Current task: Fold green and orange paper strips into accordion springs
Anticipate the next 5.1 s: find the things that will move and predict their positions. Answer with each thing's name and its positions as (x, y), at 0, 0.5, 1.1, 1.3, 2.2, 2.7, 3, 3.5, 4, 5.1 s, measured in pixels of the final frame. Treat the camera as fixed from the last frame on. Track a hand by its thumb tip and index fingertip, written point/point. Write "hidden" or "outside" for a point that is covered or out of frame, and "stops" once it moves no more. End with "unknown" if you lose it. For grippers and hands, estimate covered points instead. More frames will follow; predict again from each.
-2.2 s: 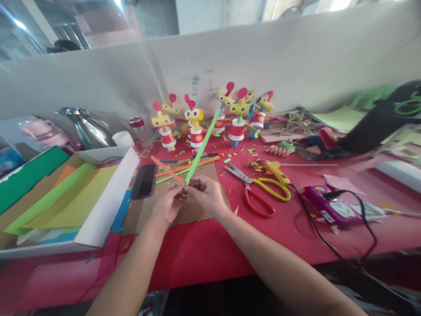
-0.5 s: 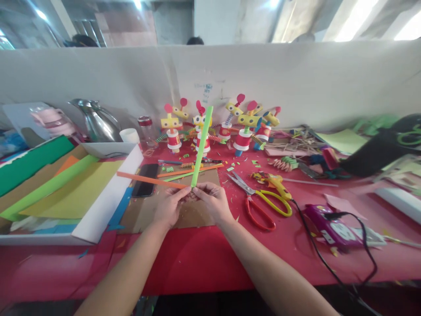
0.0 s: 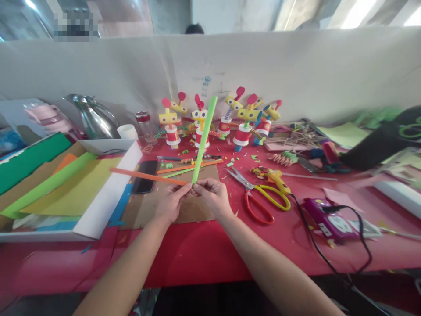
green paper strip: (203, 142) (192, 142) (194, 148) (190, 141) (200, 143) (197, 142) (194, 141) (192, 140) (187, 143) (157, 158)
orange paper strip: (149, 176) (154, 177) (160, 179) (151, 179) (154, 176) (137, 183) (135, 207) (244, 210) (241, 195) (217, 165)
right hand: (193, 185)/(194, 185) (194, 183)/(191, 180) (193, 185)/(194, 198) (191, 186)/(191, 191) (193, 183)/(191, 186) (192, 184)/(191, 185) (191, 185)/(190, 186) (192, 187)/(192, 184) (191, 187)/(190, 180) (192, 184)/(192, 187)

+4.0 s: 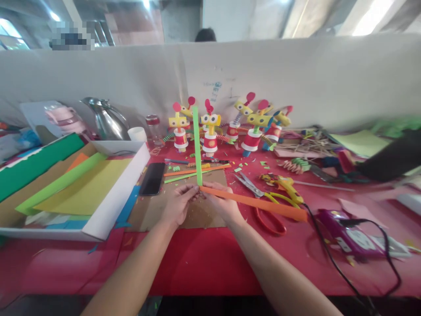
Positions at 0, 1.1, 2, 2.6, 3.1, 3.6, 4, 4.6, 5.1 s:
green paper strip: (197, 147) (167, 160) (174, 172) (170, 163) (168, 158) (159, 167) (165, 178) (163, 182) (165, 183)
orange paper strip: (253, 202) (228, 169) (200, 149) (228, 162) (218, 181) (206, 155) (208, 151) (210, 150) (194, 153)
left hand: (200, 187)/(200, 188) (200, 189)/(197, 189) (194, 187)/(191, 187) (201, 191)/(198, 191) (195, 193)/(194, 190) (192, 185)/(189, 186) (198, 188)/(197, 186) (201, 190)/(201, 189) (194, 185)/(191, 185)
right hand: (201, 191)/(199, 184) (202, 188)/(201, 191) (215, 178)/(213, 193) (205, 185)/(204, 188) (247, 167)/(248, 171) (217, 177)/(217, 182) (200, 189)/(197, 189) (202, 188)/(202, 188) (205, 186)/(203, 183)

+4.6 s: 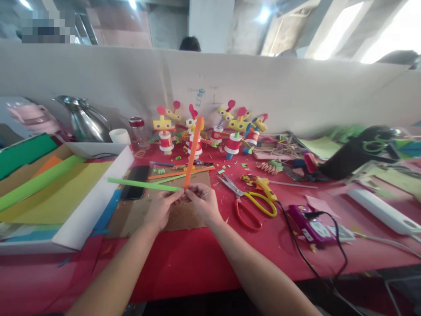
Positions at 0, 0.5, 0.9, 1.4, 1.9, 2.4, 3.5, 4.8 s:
green paper strip: (145, 185) (147, 186) (143, 185) (142, 184) (145, 184) (137, 191) (143, 198) (180, 247)
orange paper strip: (193, 154) (177, 156) (188, 153) (196, 154) (187, 152) (189, 154) (197, 160) (196, 157)
left hand: (184, 192)/(184, 191) (177, 187)/(174, 188) (183, 190)/(183, 190) (182, 192)/(183, 189) (181, 190)/(180, 190) (187, 191)/(187, 192) (188, 196)/(190, 199) (188, 196)/(188, 196)
right hand: (184, 190)/(184, 190) (188, 188)/(186, 185) (183, 191)/(181, 191) (185, 189)/(185, 192) (184, 189)/(183, 189) (188, 188)/(186, 190) (192, 195)/(191, 197) (192, 195)/(193, 197)

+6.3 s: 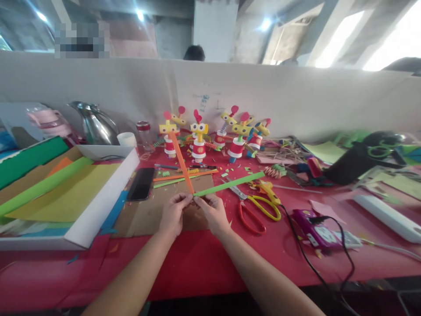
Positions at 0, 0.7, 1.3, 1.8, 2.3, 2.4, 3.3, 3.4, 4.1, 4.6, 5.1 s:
green paper strip: (230, 184) (214, 170) (199, 162) (195, 161) (199, 164) (200, 164) (197, 164) (196, 164) (204, 161) (196, 159) (190, 161)
orange paper strip: (182, 163) (163, 179) (156, 184) (152, 199) (150, 198) (152, 198) (155, 199) (155, 197) (156, 191) (153, 197) (157, 197)

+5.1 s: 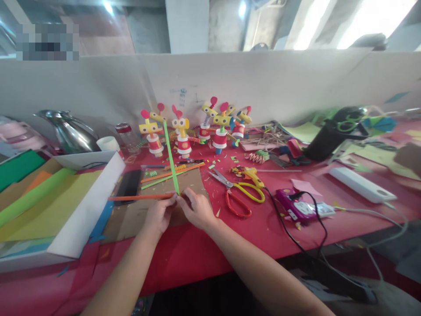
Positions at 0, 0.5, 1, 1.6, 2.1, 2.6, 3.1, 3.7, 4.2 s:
green paper strip: (171, 158) (184, 156) (178, 157) (179, 160) (175, 163) (186, 160) (183, 159) (184, 157) (180, 157)
orange paper strip: (141, 197) (145, 190) (143, 194) (149, 190) (146, 194) (137, 196) (143, 194) (144, 194) (157, 204)
left hand: (178, 196)/(174, 193) (183, 191)/(180, 191) (179, 192)/(177, 193) (179, 195)/(177, 195) (179, 193)/(178, 197) stops
right hand: (179, 198)/(182, 201) (183, 192)/(187, 204) (180, 194)/(185, 204) (180, 200)/(178, 196) (180, 198)/(181, 198) (183, 192)/(180, 195) (183, 191)/(182, 193) stops

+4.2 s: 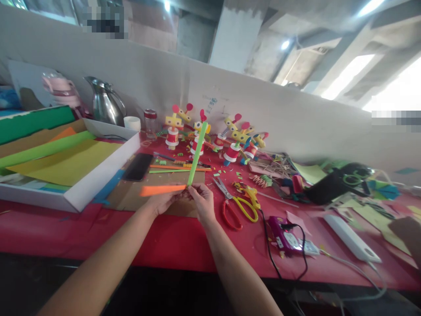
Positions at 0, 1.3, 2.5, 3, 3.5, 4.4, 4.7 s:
green paper strip: (197, 154) (181, 151) (169, 167) (162, 167) (166, 164) (172, 158) (165, 159)
orange paper strip: (164, 189) (218, 184) (206, 163) (206, 162) (210, 165) (214, 171) (209, 168)
right hand: (189, 186)/(189, 187) (191, 185)/(188, 186) (187, 187)/(186, 196) (189, 187)/(190, 195) (187, 187)/(188, 197) (191, 184)/(189, 191) (193, 182)/(189, 186)

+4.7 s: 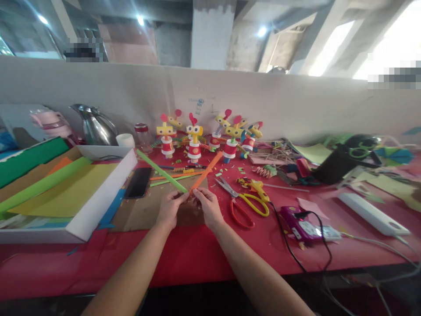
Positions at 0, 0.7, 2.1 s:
green paper strip: (162, 171) (164, 180) (168, 175)
orange paper strip: (207, 171) (200, 171) (207, 162)
left hand: (190, 193)/(189, 194) (191, 193)/(191, 194) (189, 213)/(203, 211)

